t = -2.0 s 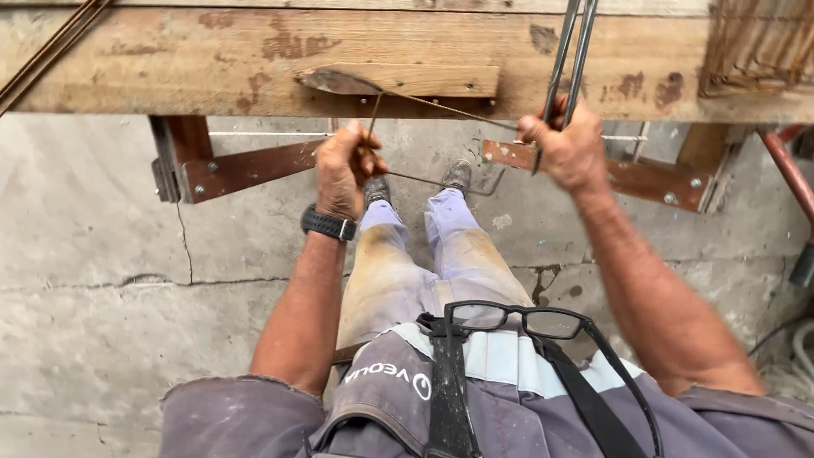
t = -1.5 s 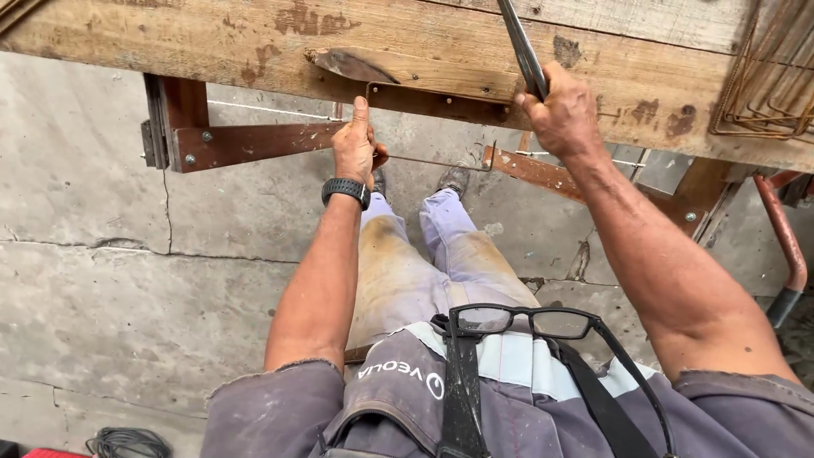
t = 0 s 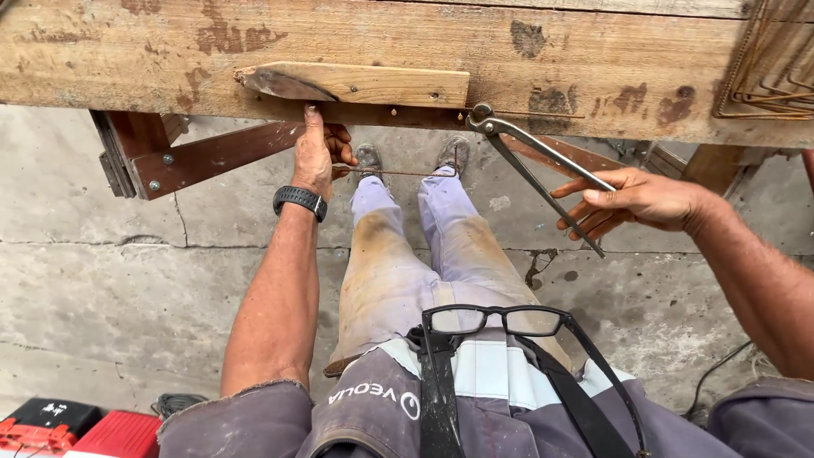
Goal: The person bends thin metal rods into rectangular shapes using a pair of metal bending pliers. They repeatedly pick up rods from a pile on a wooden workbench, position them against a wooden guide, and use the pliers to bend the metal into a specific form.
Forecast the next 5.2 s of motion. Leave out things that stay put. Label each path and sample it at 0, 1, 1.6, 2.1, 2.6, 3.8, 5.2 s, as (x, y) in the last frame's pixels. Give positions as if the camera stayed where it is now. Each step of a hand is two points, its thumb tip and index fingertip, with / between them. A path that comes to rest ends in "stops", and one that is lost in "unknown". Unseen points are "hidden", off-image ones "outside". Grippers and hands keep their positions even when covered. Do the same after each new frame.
long steel pliers: (537, 163) (488, 182) (435, 186) (423, 181) (421, 178) (489, 221) (421, 182)
right hand: (585, 199)/(554, 196) (482, 265)/(491, 259) (385, 246)/(388, 239) (366, 234)/(371, 227) (363, 230)/(366, 223) (486, 229)/(477, 218) (385, 193)/(386, 193)

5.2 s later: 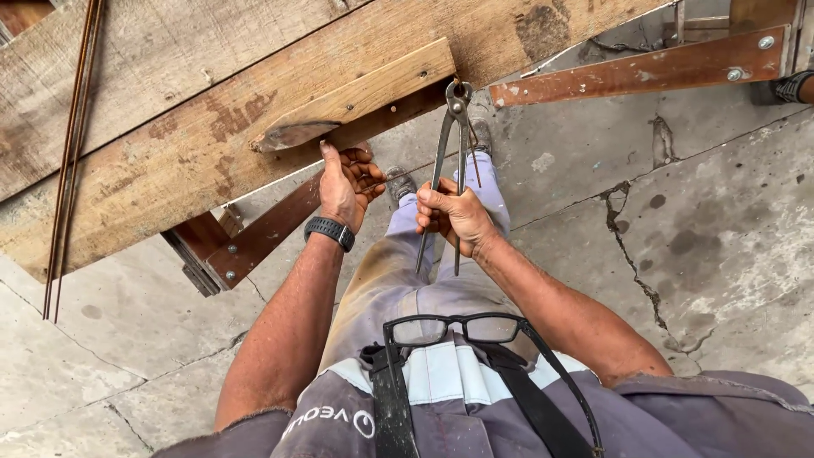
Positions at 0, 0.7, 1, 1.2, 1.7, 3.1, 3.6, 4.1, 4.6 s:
long steel pliers: (449, 165) (445, 167) (452, 166) (454, 179) (515, 140) (472, 33) (477, 29) (517, 23) (577, 84)
thin rusty metal rod: (413, 142) (410, 147) (415, 144) (413, 146) (411, 145) (442, 163) (451, 165) (452, 155) (451, 158)
left hand: (321, 145)/(367, 156) (321, 144)/(368, 155) (321, 146)/(368, 157) (320, 146)/(368, 158) (335, 153)/(352, 163) (393, 158)/(431, 181) (402, 154)/(431, 183) (397, 133)/(431, 150) (393, 127)/(423, 136)
right hand: (420, 191)/(422, 191) (411, 191)/(417, 190) (429, 187)/(425, 191) (446, 195)/(427, 190) (489, 174)/(498, 175) (488, 73)/(502, 70) (490, 69)/(501, 60) (533, 70)/(547, 57) (624, 97)/(598, 106)

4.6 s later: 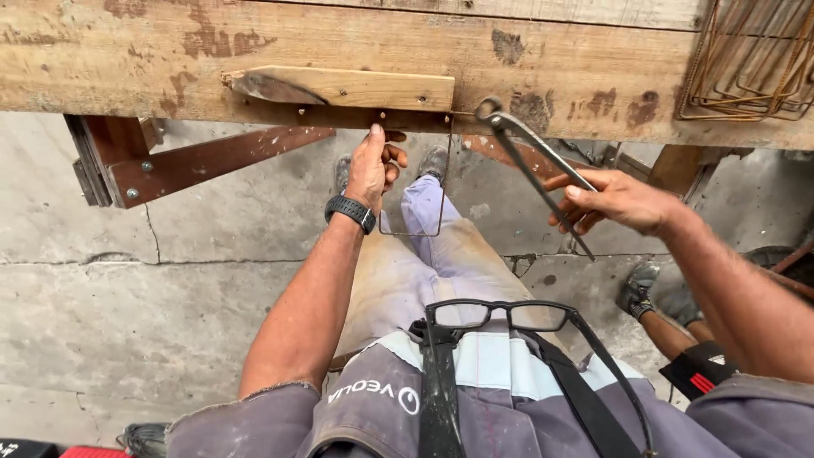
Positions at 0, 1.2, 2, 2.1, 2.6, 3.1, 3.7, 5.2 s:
long steel pliers: (539, 165) (453, 191) (388, 172) (396, 172) (490, 240) (512, 231) (563, 56) (561, 71)
thin rusty metal rod: (415, 176) (414, 172) (417, 178) (419, 181) (414, 177) (422, 191) (466, 110) outside
left hand: (376, 124)/(398, 144) (377, 123)/(399, 132) (381, 120)/(397, 149) (382, 121)/(396, 155) (392, 225)/(392, 215) (403, 246)/(401, 235) (440, 194)/(437, 188) (612, 176)/(573, 132)
right hand: (568, 194)/(547, 190) (423, 255)/(430, 252) (333, 191)/(342, 182) (343, 195)/(347, 183) (475, 267)/(474, 269) (507, 263)/(506, 276) (580, 114)/(591, 89) (684, 180)/(669, 172)

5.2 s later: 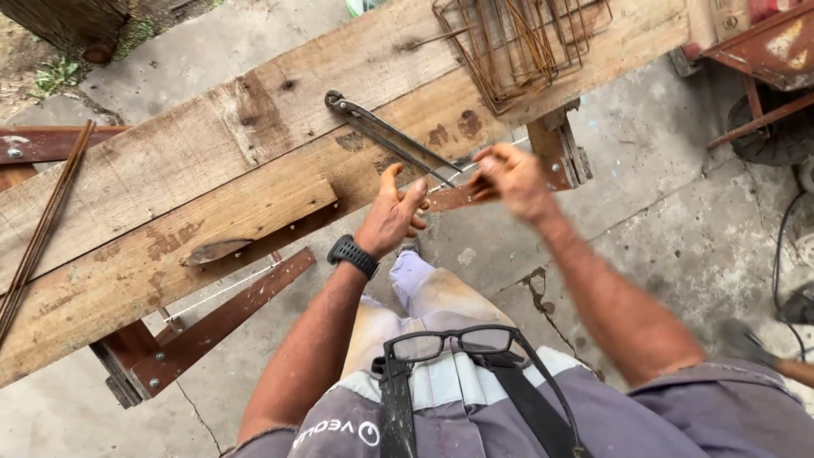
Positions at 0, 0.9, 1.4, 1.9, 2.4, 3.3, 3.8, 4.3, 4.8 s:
long steel pliers: (388, 135) (388, 135) (374, 152) (389, 173) (418, 304) (423, 306) (417, 279) (406, 217) (405, 193)
thin rusty metal rod: hidden hidden (19, 284) (43, 279) outside (190, 274) (199, 270) (211, 272) (205, 274)
left hand: (424, 184)/(401, 171) (151, 302)/(152, 299) (23, 317)/(3, 303) (30, 293)/(14, 291) outside (207, 271)/(192, 270) (198, 269)/(190, 270) (200, 275)/(189, 273) (202, 275)/(190, 278)
right hand: (484, 158)/(475, 159) (443, 194)/(452, 155) (411, 206)/(423, 197) (396, 242)/(411, 253) (426, 298)/(424, 313) (430, 317)/(426, 326) (431, 293)/(425, 286) (430, 223)/(418, 230) (427, 195)/(423, 211)

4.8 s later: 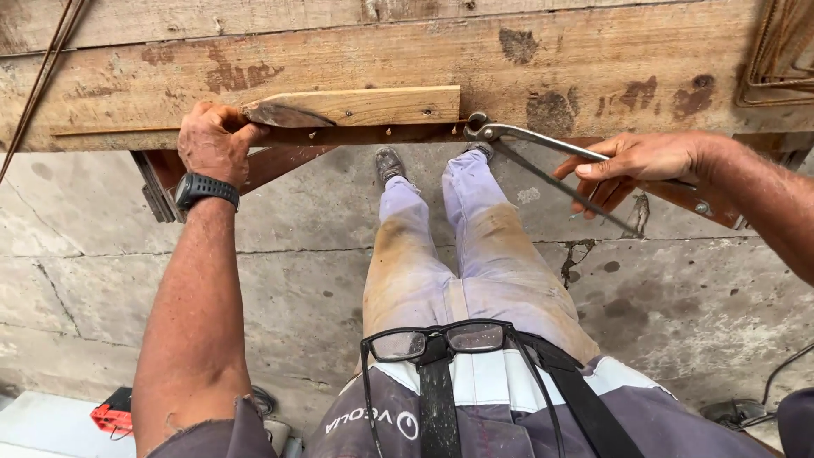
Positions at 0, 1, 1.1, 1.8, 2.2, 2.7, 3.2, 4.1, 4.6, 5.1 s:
long steel pliers: (553, 159) (417, 195) (408, 193) (455, 222) (410, 183) (509, 199) (557, 106) (562, 157) (533, 167) (540, 162)
thin rusty metal rod: (265, 126) (268, 122) (267, 120) (243, 146) (171, 87) (386, 202) (473, 150) (520, 118) (525, 120) (515, 125)
left hand: (261, 126)/(247, 124) (259, 123)/(245, 120) (258, 124)/(246, 121) (200, 135)/(201, 133) (252, 191)/(267, 185) (178, 162)/(219, 151) (293, 139)/(306, 157) (317, 131)/(332, 147) (314, 133)/(329, 150) (313, 134)/(327, 151)
right hand: (579, 175)/(555, 183) (370, 216)/(376, 218) (360, 208)/(367, 211) (450, 249)/(434, 221) (382, 224)/(381, 203) (501, 233)/(518, 236) (558, 157)/(575, 164) (582, 182)/(576, 179) (565, 181)/(543, 179) (558, 177)/(571, 206)

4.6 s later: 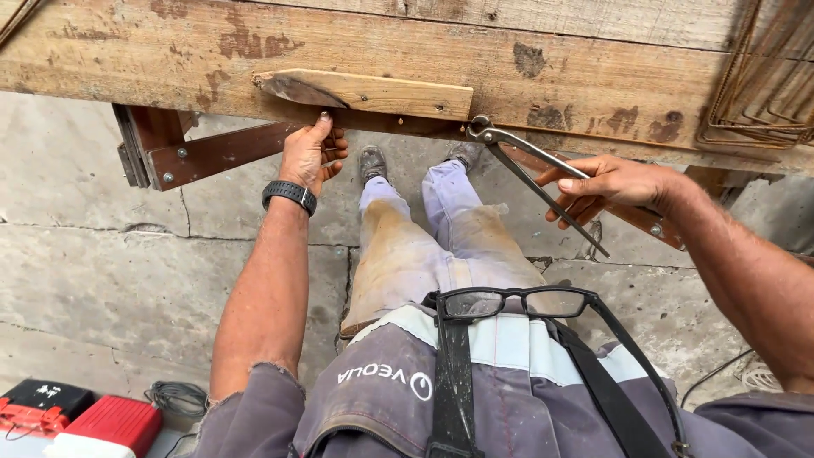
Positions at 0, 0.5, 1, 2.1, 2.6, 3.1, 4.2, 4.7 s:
long steel pliers: (537, 172) (541, 170) (486, 195) (420, 193) (436, 210) (474, 217) (510, 88) (543, 87)
thin rusty metal rod: (528, 131) (518, 134) (483, 144) (461, 147) (467, 143) (465, 147) (489, 134) (502, 129)
left hand: (328, 114)/(338, 133) (326, 115)/(336, 134) (333, 111)/(342, 133) (332, 112)/(347, 137) (331, 111)/(346, 137) (330, 112)/(346, 137) (383, 133)/(393, 155) (399, 127)/(409, 147)
right hand: (562, 188)/(539, 185) (553, 185)/(560, 213) (464, 246)/(473, 244) (374, 206)/(382, 207) (414, 229)/(406, 217) (444, 235)/(449, 235) (528, 144)/(526, 139) (541, 133)/(551, 146)

